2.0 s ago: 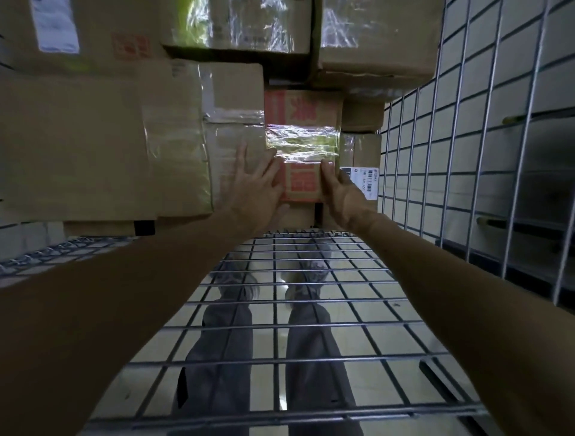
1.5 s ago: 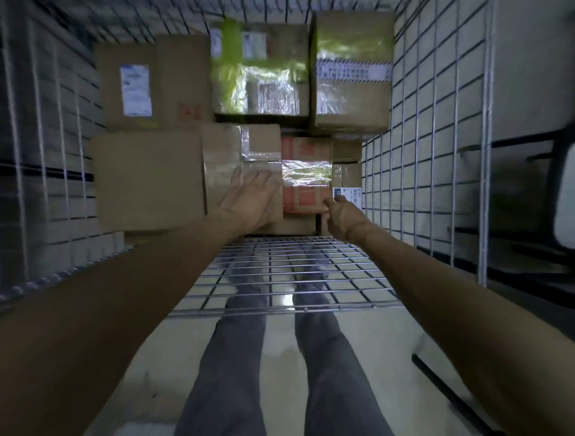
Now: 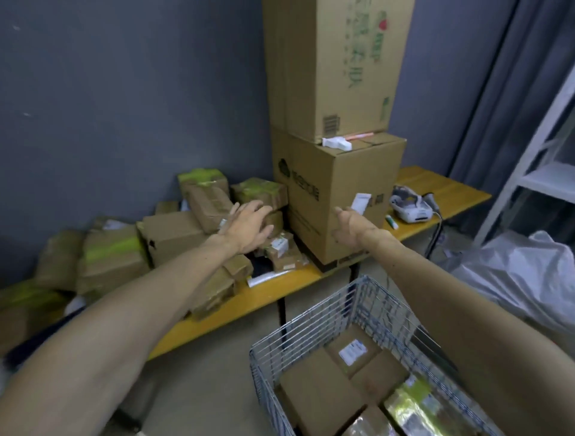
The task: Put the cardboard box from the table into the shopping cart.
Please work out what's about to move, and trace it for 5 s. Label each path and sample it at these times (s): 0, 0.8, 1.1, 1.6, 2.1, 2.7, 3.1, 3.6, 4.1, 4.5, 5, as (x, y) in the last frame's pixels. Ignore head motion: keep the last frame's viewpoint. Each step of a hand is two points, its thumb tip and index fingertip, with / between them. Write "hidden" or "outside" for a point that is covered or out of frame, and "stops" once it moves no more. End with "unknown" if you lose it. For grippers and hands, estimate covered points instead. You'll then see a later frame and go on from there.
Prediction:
narrow brown box with clear tape: (209, 207) (209, 207) (209, 207) (209, 207) (209, 207) (206, 206) (206, 201) (220, 184) (263, 212) (357, 289) outside
left hand: (270, 226)/(269, 209) (84, 198)/(82, 181) (87, 203)/(84, 188) (136, 192)/(134, 181) (161, 206)/(158, 199) (173, 219)/(172, 212) (169, 214)/(168, 207) (176, 191)/(179, 181) (216, 207)/(225, 196) (295, 257)/(306, 239) (419, 382)/(437, 357)
right hand: (334, 229)/(337, 206) (159, 185)/(179, 164) (158, 188)/(176, 171) (187, 183)/(202, 172) (191, 204)/(202, 190) (196, 210)/(205, 193) (198, 203)/(207, 188) (208, 187)/(221, 168) (240, 212)/(272, 192) (327, 287)/(373, 262) outside/(549, 433)

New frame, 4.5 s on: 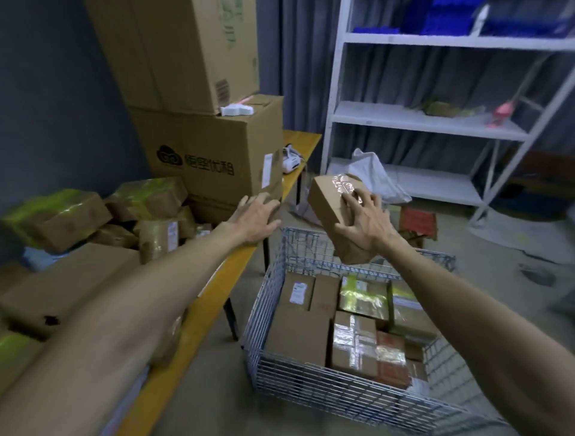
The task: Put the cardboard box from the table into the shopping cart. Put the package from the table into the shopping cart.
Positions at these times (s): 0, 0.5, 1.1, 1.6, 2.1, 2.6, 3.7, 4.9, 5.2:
narrow brown box with clear tape: (344, 217) (463, 254) (466, 278) (448, 317) (430, 344) (427, 362) (419, 365) (459, 346) (459, 346)
left hand: (281, 220)/(277, 202) (402, 252)/(398, 233) (413, 272)/(414, 261) (399, 308)/(398, 303) (391, 326)/(385, 317) (384, 344)/(382, 336) (380, 344)/(376, 333) (385, 255)/(375, 244) (356, 233)/(339, 223)
right hand: (333, 224)/(345, 191) (448, 261)/(459, 232) (453, 282)/(470, 265) (429, 315)/(446, 304) (413, 344)/(427, 332) (409, 364)/(423, 350) (408, 365)/(416, 357) (416, 252)/(420, 238) (394, 223)/(395, 207)

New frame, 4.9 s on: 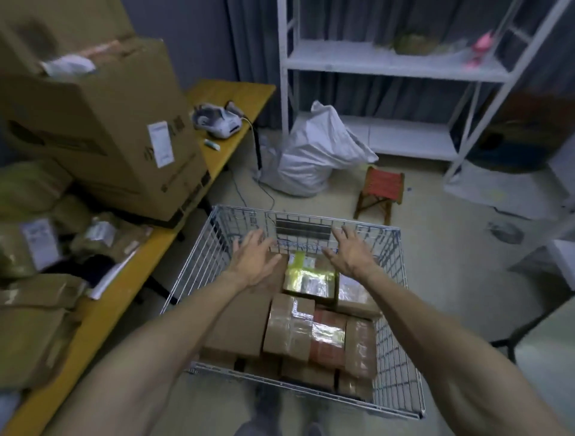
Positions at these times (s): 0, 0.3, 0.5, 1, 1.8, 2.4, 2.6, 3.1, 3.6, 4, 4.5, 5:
left hand: (280, 253)/(274, 238) (221, 237)/(209, 221) (158, 235)/(143, 219) outside outside outside outside outside outside outside outside outside
right hand: (322, 245)/(334, 225) (279, 217)/(289, 193) (227, 204)/(238, 176) outside outside outside outside outside outside outside outside outside

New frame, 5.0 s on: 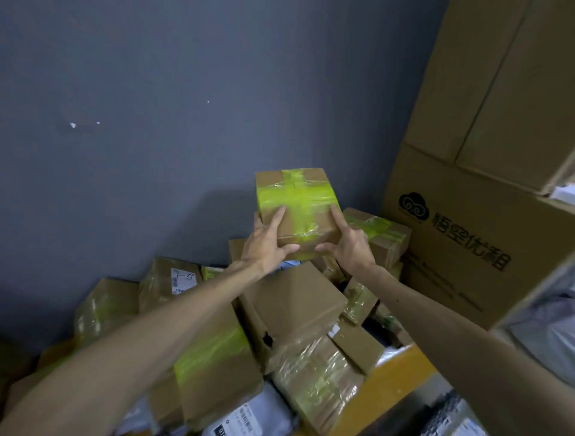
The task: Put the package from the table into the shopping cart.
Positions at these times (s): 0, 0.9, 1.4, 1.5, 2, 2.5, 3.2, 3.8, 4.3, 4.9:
square box with yellow tape cross: (297, 209) (474, 292) outside outside outside outside (494, 434) (484, 428) stops
left hand: (300, 244)/(284, 203) (450, 365)/(452, 291) outside outside outside outside/(552, 435) outside/(479, 414) outside/(466, 421) outside/(475, 420) (453, 432)/(481, 408)
right hand: (317, 245)/(336, 204) (486, 378)/(558, 329) outside outside outside outside outside outside outside outside

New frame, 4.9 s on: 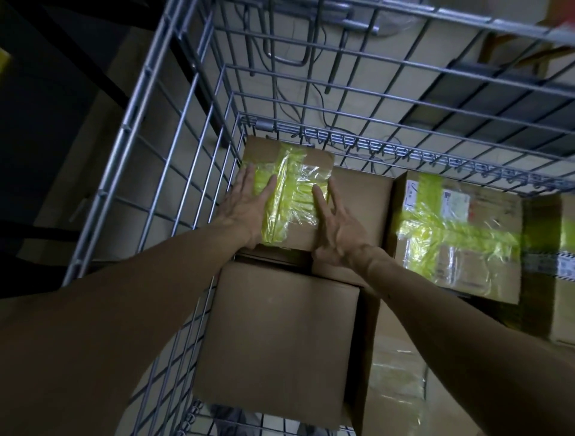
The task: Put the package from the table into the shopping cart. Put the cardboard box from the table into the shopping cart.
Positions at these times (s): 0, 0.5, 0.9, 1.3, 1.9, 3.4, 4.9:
left hand: (248, 240)/(272, 168) (230, 263)/(263, 193) outside/(104, 264) unknown
right hand: (317, 251)/(316, 182) (354, 299)/(351, 222) outside/(549, 324) unknown

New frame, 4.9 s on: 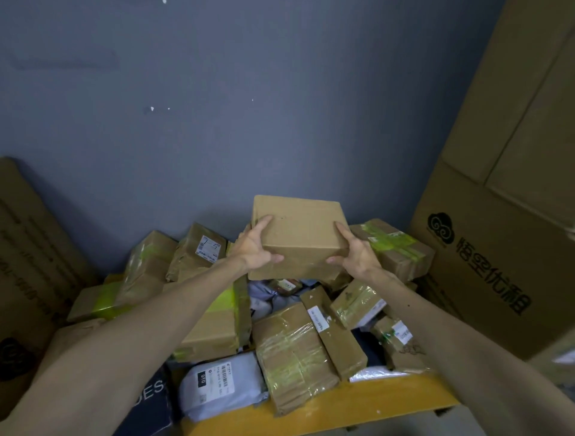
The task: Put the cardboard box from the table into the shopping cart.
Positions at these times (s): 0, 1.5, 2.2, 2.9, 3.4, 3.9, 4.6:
plain cardboard box with torn corner: (299, 236) outside outside outside outside outside outside
left hand: (285, 258)/(271, 214) outside outside outside outside outside outside
right hand: (328, 260)/(339, 221) outside unknown

